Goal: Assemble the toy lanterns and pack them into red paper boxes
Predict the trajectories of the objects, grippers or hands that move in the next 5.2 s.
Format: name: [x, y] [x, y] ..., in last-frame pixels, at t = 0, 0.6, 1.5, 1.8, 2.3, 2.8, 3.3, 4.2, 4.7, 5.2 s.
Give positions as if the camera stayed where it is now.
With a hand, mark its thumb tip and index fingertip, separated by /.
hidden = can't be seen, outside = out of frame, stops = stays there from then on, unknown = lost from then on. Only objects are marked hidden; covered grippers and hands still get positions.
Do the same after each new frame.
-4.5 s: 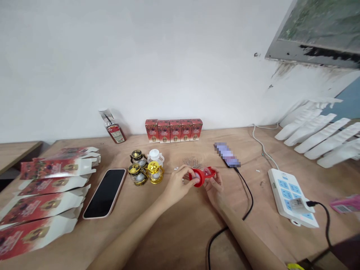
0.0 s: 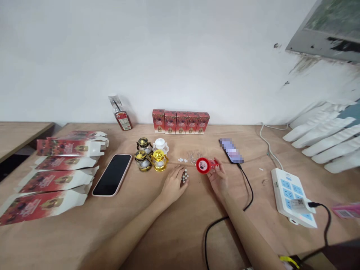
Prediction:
red toy lantern: [206, 166] [215, 160] [216, 160] [216, 161] [178, 172] [137, 174] [133, 175] stops
red paper box: [202, 123] [202, 123] [202, 123] [202, 123] [202, 123] [202, 123] [200, 122] [211, 141] [177, 208] [177, 198]
left hand: [186, 180]/[187, 170] [196, 177]/[197, 170] [201, 173]/[201, 166] [202, 175]/[201, 170] [175, 207]/[183, 199] [170, 205]/[177, 191] [167, 201]/[175, 195] [167, 203]/[169, 185] [169, 227]/[175, 203] [158, 205]/[165, 186]
right hand: [215, 166]/[215, 159] [223, 164]/[222, 159] [224, 164]/[223, 161] [224, 164]/[223, 161] [182, 173]/[191, 155] [129, 186]/[129, 168] [188, 124]/[183, 113] [203, 150]/[219, 135] [166, 232]/[178, 192] [185, 214]/[190, 187]

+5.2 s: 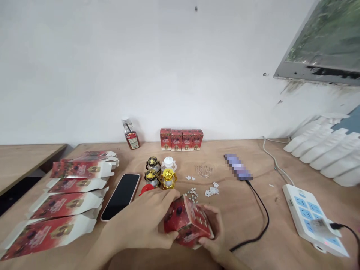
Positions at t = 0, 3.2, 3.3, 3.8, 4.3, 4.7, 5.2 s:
red toy lantern: hidden [192, 206] [190, 205] [156, 196] [168, 200] [167, 208] [163, 203]
red paper box: [188, 221] [199, 213] [198, 213] [226, 178] [222, 183] [222, 191] [222, 195]
left hand: [175, 229]/[180, 206] [190, 203]/[187, 208] [186, 199]/[184, 207] [140, 188]/[144, 192] [165, 186]/[167, 195] [173, 193]/[173, 196] [207, 215]/[204, 210]
right hand: [201, 239]/[203, 207] [213, 203]/[201, 194] [213, 206]/[201, 193] [220, 196]/[219, 189] [226, 193]/[221, 187] [222, 202]/[218, 186] [214, 212]/[210, 200]

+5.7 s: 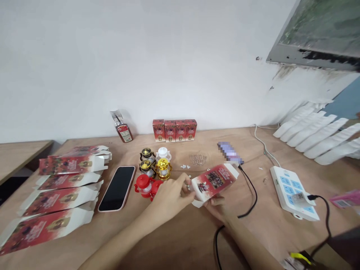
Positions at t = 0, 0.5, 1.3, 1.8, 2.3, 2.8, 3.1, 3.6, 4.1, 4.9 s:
red toy lantern: [157, 188] [157, 188] [157, 188] [157, 188] [157, 188] [157, 188] [157, 188] [162, 205] stops
red paper box: [214, 182] [212, 180] [193, 217] [51, 220] [47, 203] [45, 190] stops
thin metal wire handle: hidden hidden hidden hidden hidden hidden hidden [172, 209] [181, 198] [209, 161]
left hand: [192, 194]/[192, 188] [191, 199]/[200, 174] outside/[195, 233] [43, 244]/[35, 254] unknown
right hand: [210, 200]/[202, 187] [214, 197]/[201, 186] [202, 219]/[202, 196] [179, 228]/[180, 212] [180, 224]/[180, 209] [172, 201]/[168, 194] [163, 209]/[161, 207] [180, 209]/[178, 213] [185, 188]/[190, 195] [210, 158]/[212, 163]

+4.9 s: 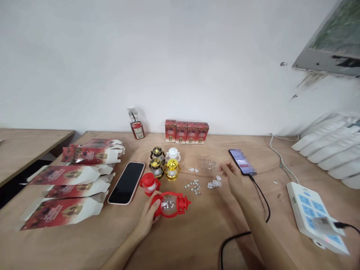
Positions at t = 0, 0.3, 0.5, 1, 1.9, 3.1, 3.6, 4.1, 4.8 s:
red toy lantern: [170, 205] [171, 206] [172, 207] [172, 207] [210, 194] [226, 175] [219, 184] stops
thin metal wire handle: [220, 167] [209, 161] [205, 162] [205, 163] hidden hidden hidden hidden hidden
left hand: [160, 198]/[162, 198] [162, 199]/[164, 199] [163, 200]/[164, 198] [163, 202]/[163, 200] [212, 195]/[214, 193] [197, 168]/[196, 171] [221, 183]/[224, 182] [219, 182]/[221, 181] [217, 184]/[215, 186]
right hand: [221, 164]/[223, 169] [208, 159]/[208, 161] [206, 161]/[205, 163] [207, 165]/[207, 164] [213, 184]/[208, 185] [229, 175]/[228, 174] [221, 179]/[217, 178] [223, 178]/[218, 177] [226, 178]/[223, 181]

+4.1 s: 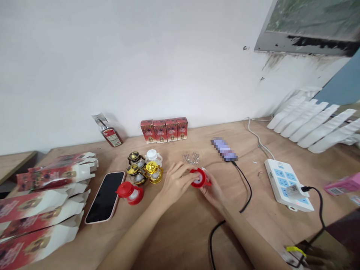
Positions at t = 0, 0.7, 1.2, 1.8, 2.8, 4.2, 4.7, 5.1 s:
red toy lantern: [200, 178] [201, 180] [215, 166] [212, 170] [201, 179] [200, 178] [199, 179] [200, 177]
left hand: [197, 177]/[200, 175] [196, 179]/[196, 181] [193, 176]/[191, 176] [197, 181]/[198, 177] [193, 178]/[195, 180] [192, 179]/[195, 178] [190, 178]/[191, 181] [186, 173]/[185, 173]
right hand: [204, 171]/[200, 171] [207, 171]/[205, 174] [219, 166]/[217, 167] [213, 168]/[215, 171] [208, 171]/[203, 172] [206, 171]/[203, 172] [205, 172]/[201, 174] [207, 171]/[205, 173]

